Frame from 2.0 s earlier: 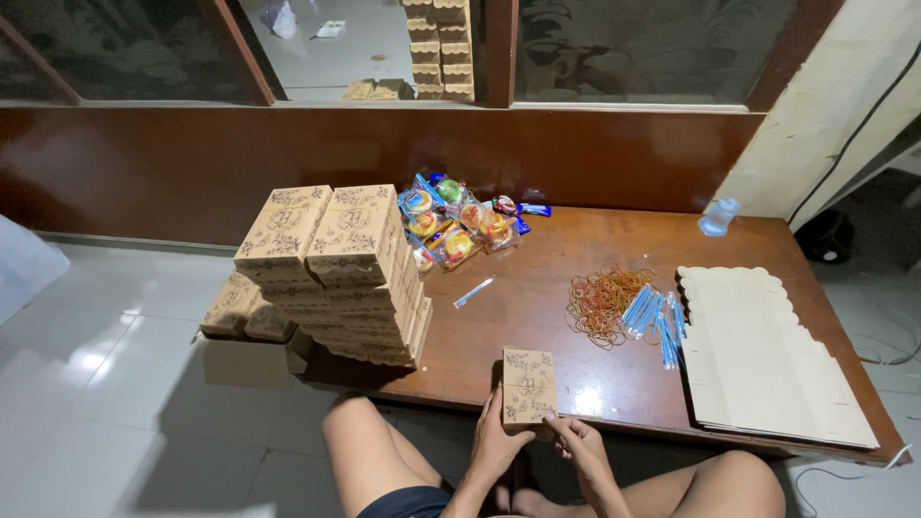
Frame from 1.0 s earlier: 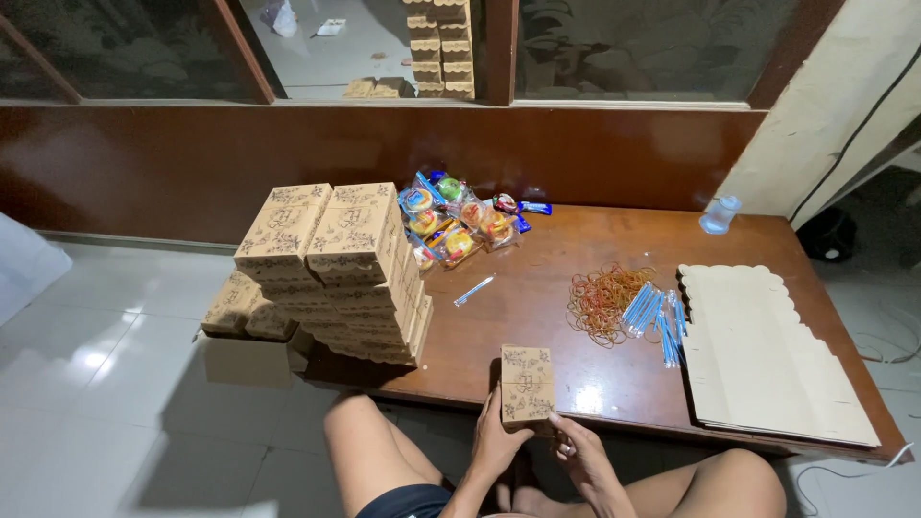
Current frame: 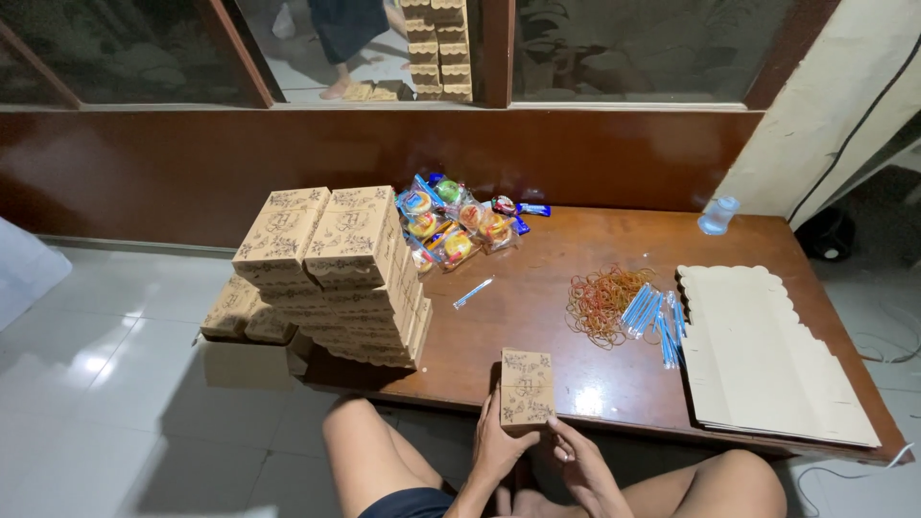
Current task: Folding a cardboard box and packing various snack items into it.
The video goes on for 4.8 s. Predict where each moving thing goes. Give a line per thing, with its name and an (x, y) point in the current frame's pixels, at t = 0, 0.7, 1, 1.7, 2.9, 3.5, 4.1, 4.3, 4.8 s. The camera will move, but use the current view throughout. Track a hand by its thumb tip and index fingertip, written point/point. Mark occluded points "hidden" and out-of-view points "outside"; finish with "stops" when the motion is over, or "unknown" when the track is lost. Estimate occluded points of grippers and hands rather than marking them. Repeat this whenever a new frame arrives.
folded brown printed box: (525, 388) (527, 390) (527, 388) (524, 390) (446, 340) stops
left hand: (540, 433)/(498, 382) (537, 437)/(502, 383) (539, 435)/(502, 380) (494, 396)/(500, 401) (462, 396)/(471, 404) (477, 407)/(488, 407) stops
right hand: (549, 417)/(552, 423) (551, 422)/(546, 422) (553, 421)/(555, 428) (542, 416)/(540, 411) (448, 362)/(465, 361) (618, 381)/(628, 367) (692, 420)/(710, 392) (709, 419)/(706, 404) (729, 416)/(720, 403)

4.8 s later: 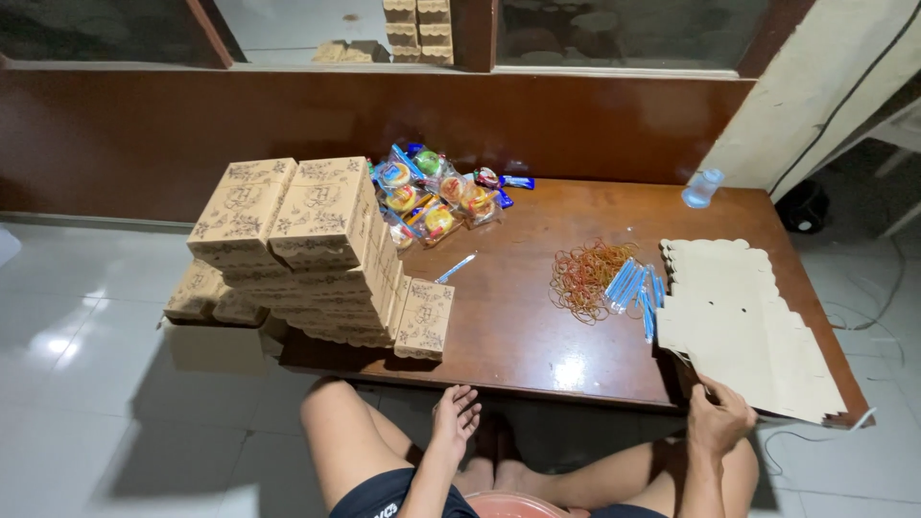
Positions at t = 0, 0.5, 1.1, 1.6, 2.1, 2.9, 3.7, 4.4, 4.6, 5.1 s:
scalloped cardboard box blank: (735, 325) (733, 325) (719, 313) (724, 310) (588, 315) (544, 340) stops
left hand: (459, 388)/(469, 387) (461, 389)/(471, 389) (462, 390)/(473, 389) (462, 390)/(472, 390) (474, 378)/(493, 383) (479, 378)/(481, 380) (482, 366)/(483, 367) (495, 370)/(495, 374) (506, 377)/(502, 386) (506, 377)/(502, 387)
right hand: (710, 389)/(702, 377) (712, 384)/(705, 375) (743, 365)/(752, 372) (757, 349)/(761, 357) (569, 361)/(564, 347) (500, 411)/(505, 401) (499, 397)/(510, 388) (517, 385)/(525, 372) (519, 383)/(525, 372) (514, 386)/(512, 380)

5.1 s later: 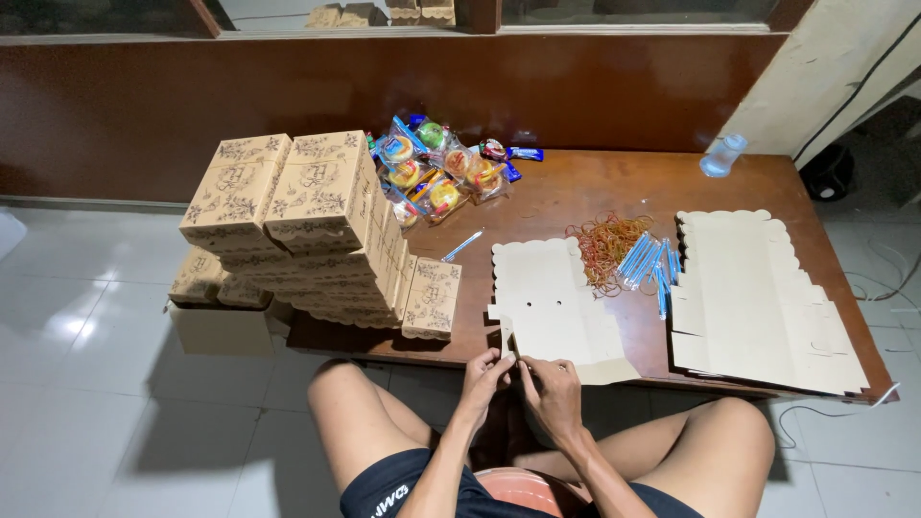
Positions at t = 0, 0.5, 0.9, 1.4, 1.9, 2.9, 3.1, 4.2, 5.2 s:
right hand: (522, 366)/(520, 360) (523, 365)/(524, 356) (520, 367)/(516, 358) (519, 365)/(519, 361) (518, 369)/(517, 361) (521, 367)/(520, 361) (520, 369)/(519, 361) (513, 375)/(512, 353) (504, 379)/(506, 352)

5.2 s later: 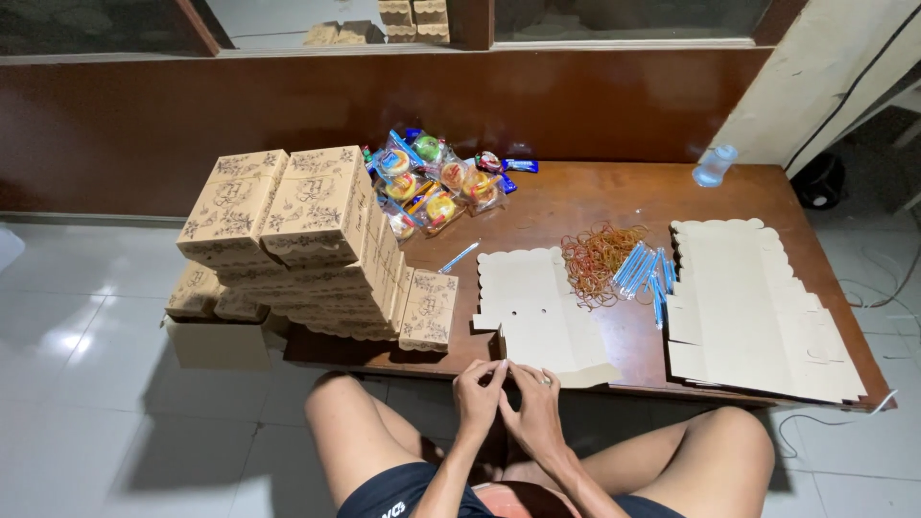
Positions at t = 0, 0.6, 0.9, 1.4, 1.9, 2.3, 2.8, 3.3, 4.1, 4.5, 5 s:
scalloped cardboard box blank: (537, 315) (532, 315) (533, 314) (533, 314) (528, 312) (532, 311) (528, 309) (522, 311) (513, 318) stops
left hand: (505, 364)/(506, 364) (497, 363)/(499, 358) (488, 361)/(490, 362) (482, 364)/(499, 356) (474, 360)/(496, 356) (502, 377)/(498, 351) (485, 364)/(485, 352) (521, 387)/(510, 354) (535, 397)/(528, 400) (525, 389)/(517, 398) (529, 392)/(526, 390)
right hand: (502, 392)/(504, 364) (494, 372)/(497, 361) (489, 372)/(489, 362) (502, 364)/(503, 362) (500, 360)/(505, 372) (506, 356)/(510, 369) (521, 370)/(527, 353) (592, 377)/(584, 376) (555, 383)/(540, 380) (544, 370)/(546, 359) (551, 378)/(578, 354)

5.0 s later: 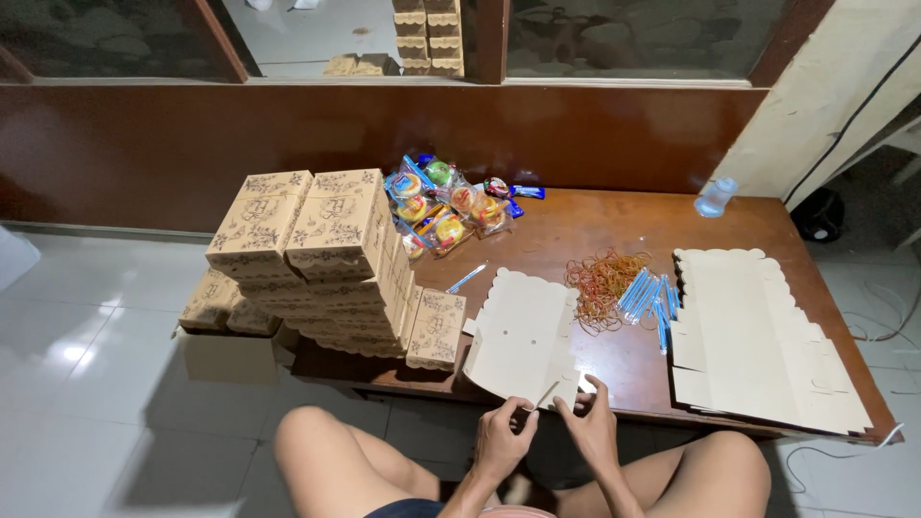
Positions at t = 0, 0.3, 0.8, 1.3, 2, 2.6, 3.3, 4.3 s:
left hand: (535, 413)/(532, 411) (546, 416)/(543, 411) (541, 410)/(541, 409) (537, 408)/(538, 405) (535, 407)/(542, 401) stops
right hand: (557, 400)/(584, 377) (548, 395)/(577, 372) (546, 400)/(558, 387) (542, 400)/(552, 387) (545, 402)/(552, 392) (545, 401)/(555, 400) (547, 398)/(549, 400) (549, 399)/(544, 405)

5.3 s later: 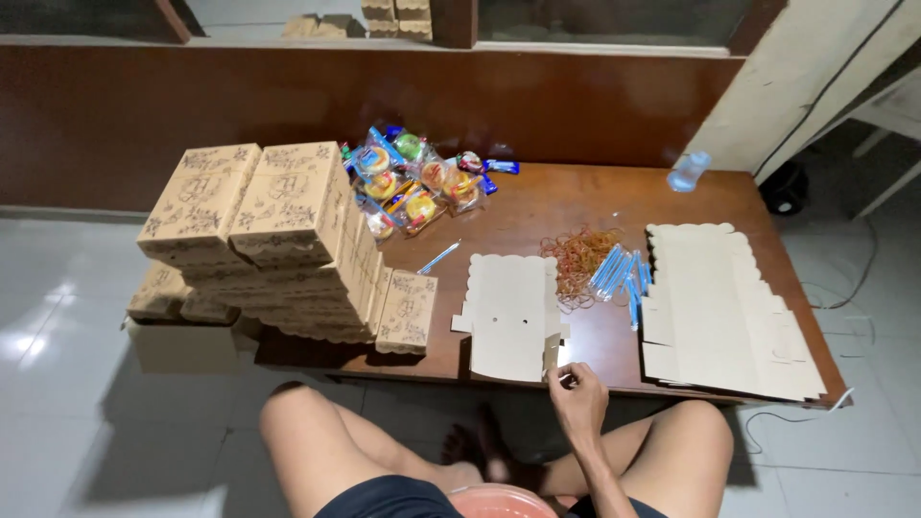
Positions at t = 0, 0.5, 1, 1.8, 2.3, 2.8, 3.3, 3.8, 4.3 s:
right hand: (556, 372)/(558, 388) (576, 361)/(574, 376) (574, 356)/(573, 374) (514, 397)/(539, 362) (500, 408)/(511, 386) (490, 415)/(497, 400) (482, 410)/(493, 391) (520, 402)/(522, 377) (510, 396)/(512, 353)

